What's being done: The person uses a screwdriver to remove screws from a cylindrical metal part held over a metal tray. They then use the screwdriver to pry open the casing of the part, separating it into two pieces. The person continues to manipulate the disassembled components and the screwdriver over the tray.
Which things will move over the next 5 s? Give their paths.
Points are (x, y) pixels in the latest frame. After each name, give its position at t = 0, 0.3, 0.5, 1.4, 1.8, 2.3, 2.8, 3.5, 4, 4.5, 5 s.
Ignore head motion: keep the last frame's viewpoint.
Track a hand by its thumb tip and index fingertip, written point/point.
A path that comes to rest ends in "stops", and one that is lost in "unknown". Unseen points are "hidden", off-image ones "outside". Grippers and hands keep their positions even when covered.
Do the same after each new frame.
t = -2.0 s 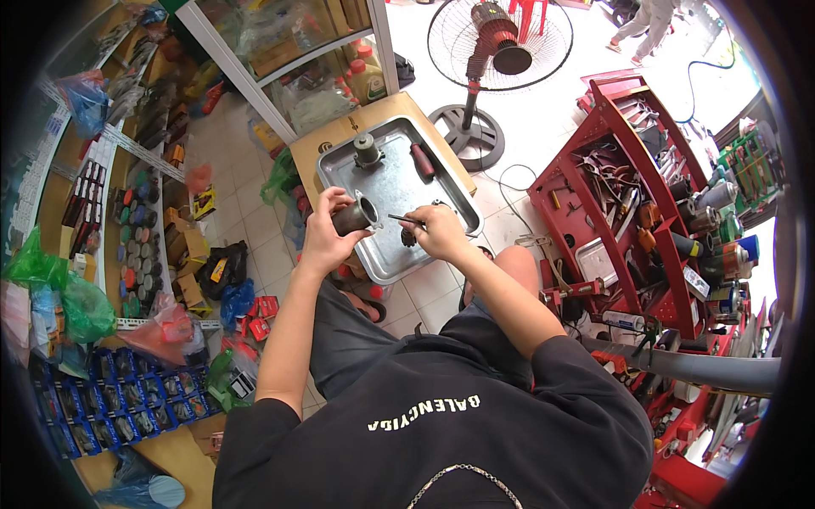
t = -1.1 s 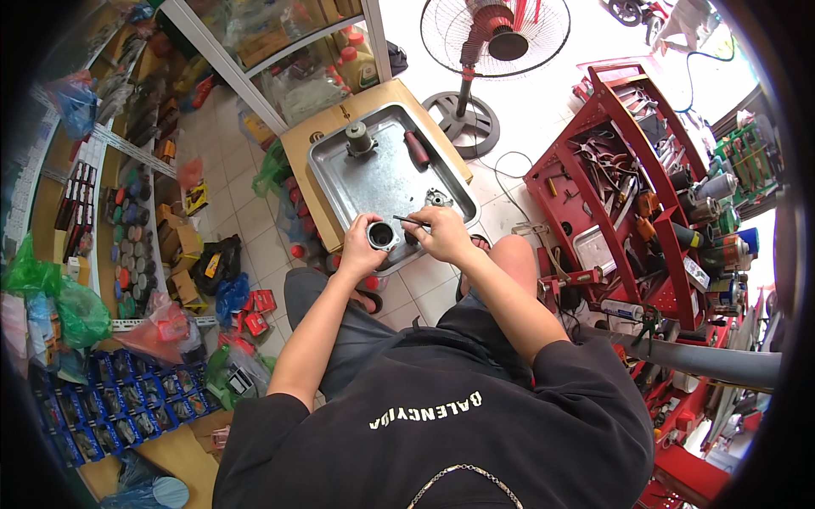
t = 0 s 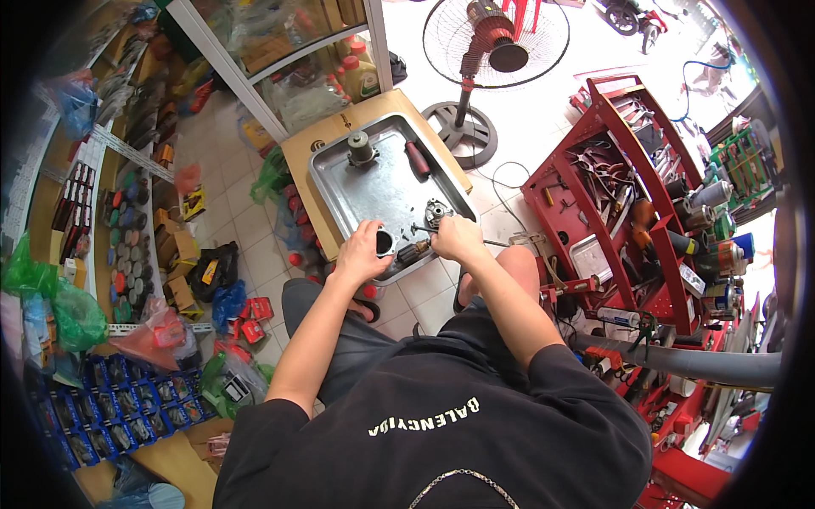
long black screwdriver shaft: (458, 237) (461, 236) (469, 213) (480, 204) (484, 202) (486, 212) (430, 176) (419, 145) (463, 165) (431, 162) (415, 149)
grey cylindrical starter motor: (360, 150) (360, 150) (360, 150) (346, 151) (325, 180) (332, 208) (341, 202) (332, 171) (325, 191) (334, 189) (321, 182)
red and black screwdriver handle: (418, 159) (418, 159) (418, 159) (418, 159) (418, 159) (418, 159) (419, 172) (400, 153) stops
left hand: (389, 254)/(380, 225) (392, 259)/(380, 222) (392, 252)/(372, 200) (353, 147)/(342, 144) (301, 165)/(322, 159) (310, 188)/(327, 187) (338, 187)/(340, 182) (328, 157)/(336, 162) (303, 183)/(329, 176) (309, 181)/(341, 173) (295, 177)/(326, 169)
right hand: (440, 236)/(447, 236) (438, 238)/(449, 236) (445, 214)/(453, 213) (464, 193)/(466, 194) (469, 195)/(471, 193) (482, 208)/(471, 207) (423, 193)/(418, 180) (416, 160)/(409, 154) (476, 156)/(451, 155) (447, 147)/(418, 152) (423, 125)/(394, 138)

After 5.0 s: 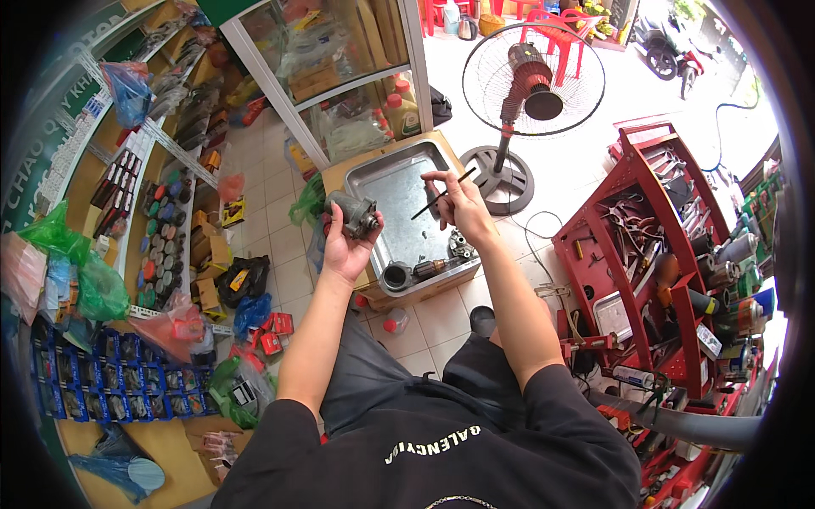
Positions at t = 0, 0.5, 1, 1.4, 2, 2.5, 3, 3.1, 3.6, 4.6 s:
long black screwdriver shaft: (443, 193) (480, 194) (454, 189) (465, 201) (471, 192) (468, 203) (457, 205) (456, 205) (459, 197) (465, 203)
grey cylindrical starter motor: (353, 215) (365, 211) (367, 197) (384, 204) (390, 214) (398, 220) (397, 221) (397, 220) (393, 218) (419, 232)
left hand: (329, 206)/(359, 203) (339, 202)/(366, 194) (372, 199)/(364, 182) (388, 208)/(383, 191) (402, 221)/(382, 186) (406, 224)/(390, 198) (405, 223)/(390, 201) (403, 223)/(389, 201) (401, 222)/(386, 198) (425, 235)/(410, 214)
right hand: (452, 172)/(425, 181) (490, 177)/(462, 178) (470, 179)/(446, 188) (495, 182)/(465, 198) (502, 181)/(474, 191) (486, 193)/(463, 207) (472, 198)/(451, 209) (470, 198)/(450, 209) (474, 191)/(452, 202) (468, 196)/(465, 220)

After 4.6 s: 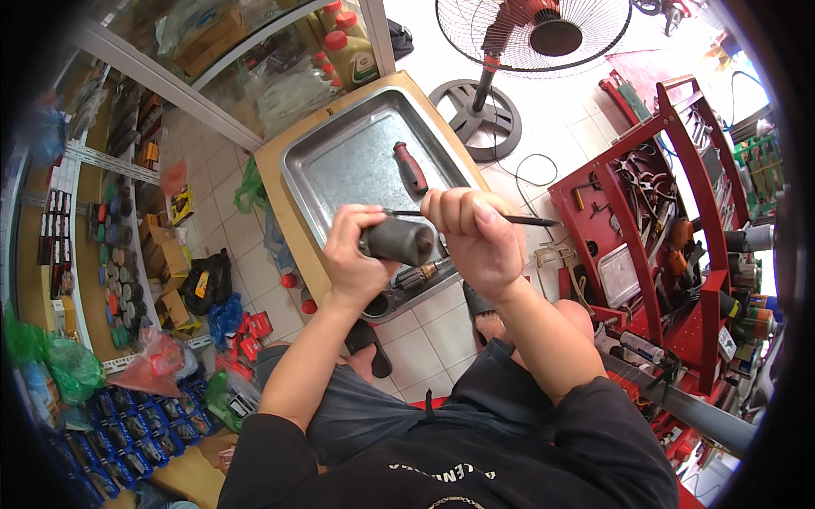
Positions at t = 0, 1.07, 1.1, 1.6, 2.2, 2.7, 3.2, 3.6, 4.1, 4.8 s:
long black screwdriver shaft: (474, 216) (455, 174) (456, 174) (424, 208) (418, 193) (373, 236) (377, 242) (376, 247) (385, 234) (383, 243)
grey cylindrical starter motor: (396, 241) (356, 207) (350, 204) (331, 207) (360, 205) (316, 206) (317, 210) (323, 210) stops
left hand: (405, 239)/(379, 218) (372, 234)/(365, 200) (365, 230)/(360, 197) (330, 214)/(311, 201) (323, 210)/(348, 182) (273, 195)/(313, 178) (278, 198)/(315, 184) (282, 199)/(320, 184) (288, 204)/(310, 185) (287, 202)/(311, 183)
right hand: (480, 209)/(473, 240) (441, 174)/(434, 182) (444, 178)/(431, 181) (402, 200)/(393, 186) (367, 223)/(392, 203) (378, 235)/(356, 237) (378, 234)/(362, 253) (378, 238)/(369, 257) (380, 233)/(380, 243) (377, 228)/(373, 254)

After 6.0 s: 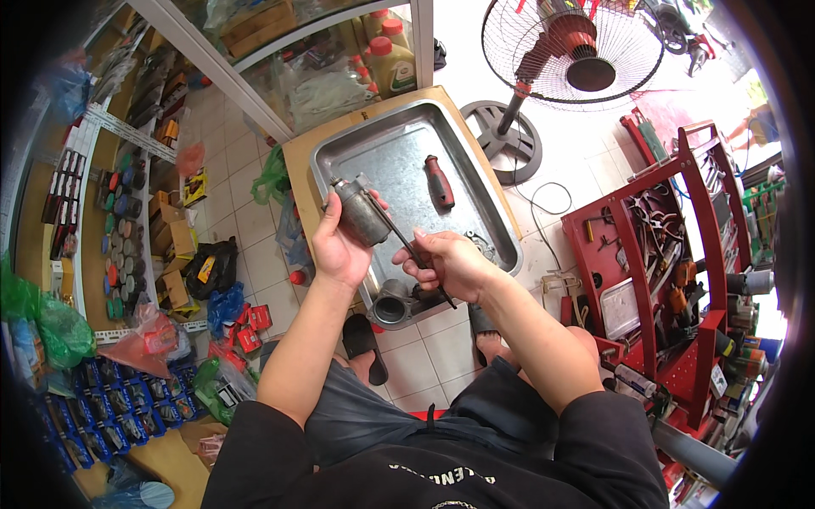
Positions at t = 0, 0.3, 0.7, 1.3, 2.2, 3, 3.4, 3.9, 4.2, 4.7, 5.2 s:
long black screwdriver shaft: (411, 252) (414, 251) (412, 250) (417, 252) (415, 250) (418, 252) (416, 249) (418, 253) (420, 254) (426, 256) (436, 251)
right hand: (409, 235)/(401, 250) (405, 242)/(403, 257) (405, 240)/(402, 257) (408, 241)/(404, 255) (405, 244)/(405, 247) (403, 245)/(405, 246) (405, 240)/(403, 244) (406, 239)/(403, 244) (406, 242)/(404, 246) (408, 235)/(408, 242) (417, 237)/(418, 241)

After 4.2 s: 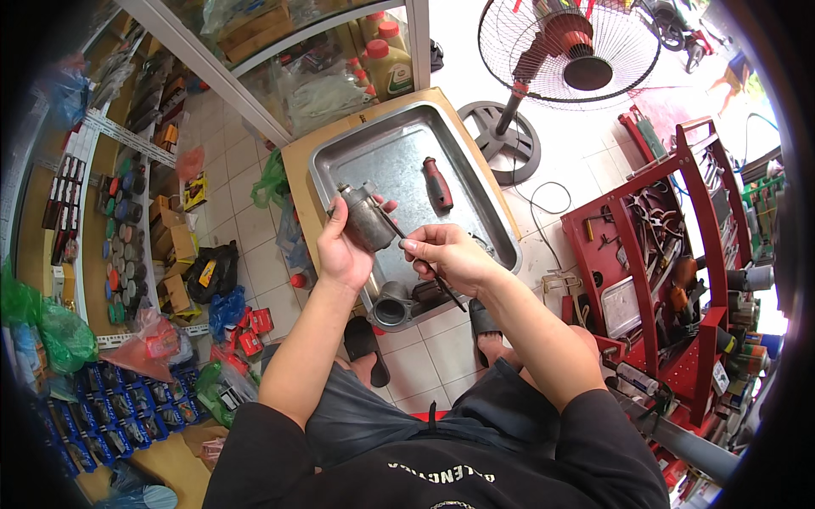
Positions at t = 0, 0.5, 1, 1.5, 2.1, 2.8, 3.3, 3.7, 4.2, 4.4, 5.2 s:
long black screwdriver shaft: (420, 256) (426, 258) (436, 253) (435, 221) (414, 231) (405, 242) (406, 242) (408, 240) (407, 242) (406, 250) (409, 236)
grey cylindrical starter motor: (365, 218) (358, 211) (350, 210) (348, 207) (347, 207) (359, 207) stops
left hand: (333, 198)/(359, 190) (321, 194)/(356, 183) (320, 189)/(346, 184) (314, 191)/(342, 182) (310, 189)/(349, 180) (310, 188)/(355, 180) (309, 188)/(353, 180) (307, 189)/(352, 180) (311, 191)/(356, 183) stops
right hand: (406, 244)/(404, 248) (408, 237)/(407, 244) (416, 239)/(418, 243) (425, 219)/(413, 203) (410, 240)/(399, 222) (403, 242)/(399, 255) (405, 241)/(407, 260) (407, 239)/(409, 259) (407, 237)/(408, 260) (407, 243)/(405, 269) (410, 239)/(422, 253)

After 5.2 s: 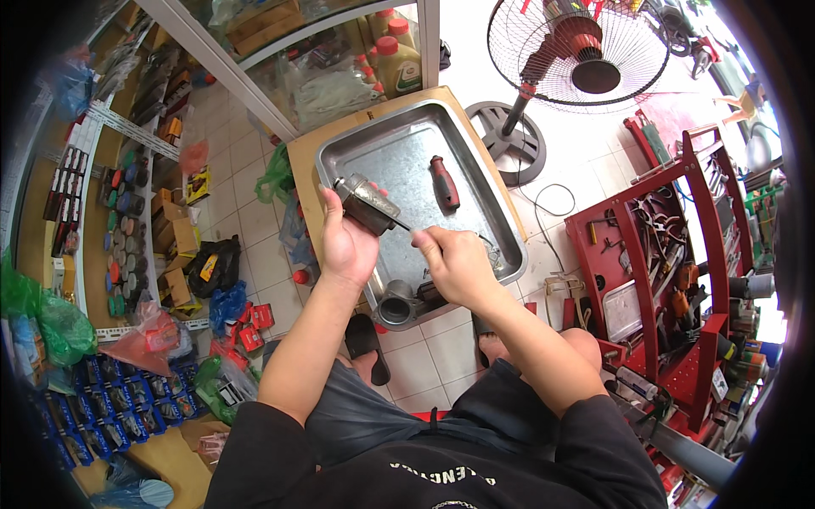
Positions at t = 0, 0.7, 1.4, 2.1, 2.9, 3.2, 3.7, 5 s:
long black screwdriver shaft: (416, 234) (416, 244) (418, 246) (419, 250) (426, 251) (424, 251) (421, 252) (411, 248)
left hand: (317, 192)/(361, 181) (323, 188)/(357, 171) (320, 188)/(354, 173) (326, 188)/(360, 175) (332, 189)/(367, 178) (330, 189)/(364, 178) (332, 188)/(369, 180) (358, 192)/(352, 173)
right hand: (417, 238)/(429, 251) (411, 244)/(410, 253) (411, 245)/(408, 256) (413, 243)/(413, 253) (415, 248)/(411, 250) (417, 238)/(408, 252) (411, 242)/(408, 248) (419, 271)/(424, 266)

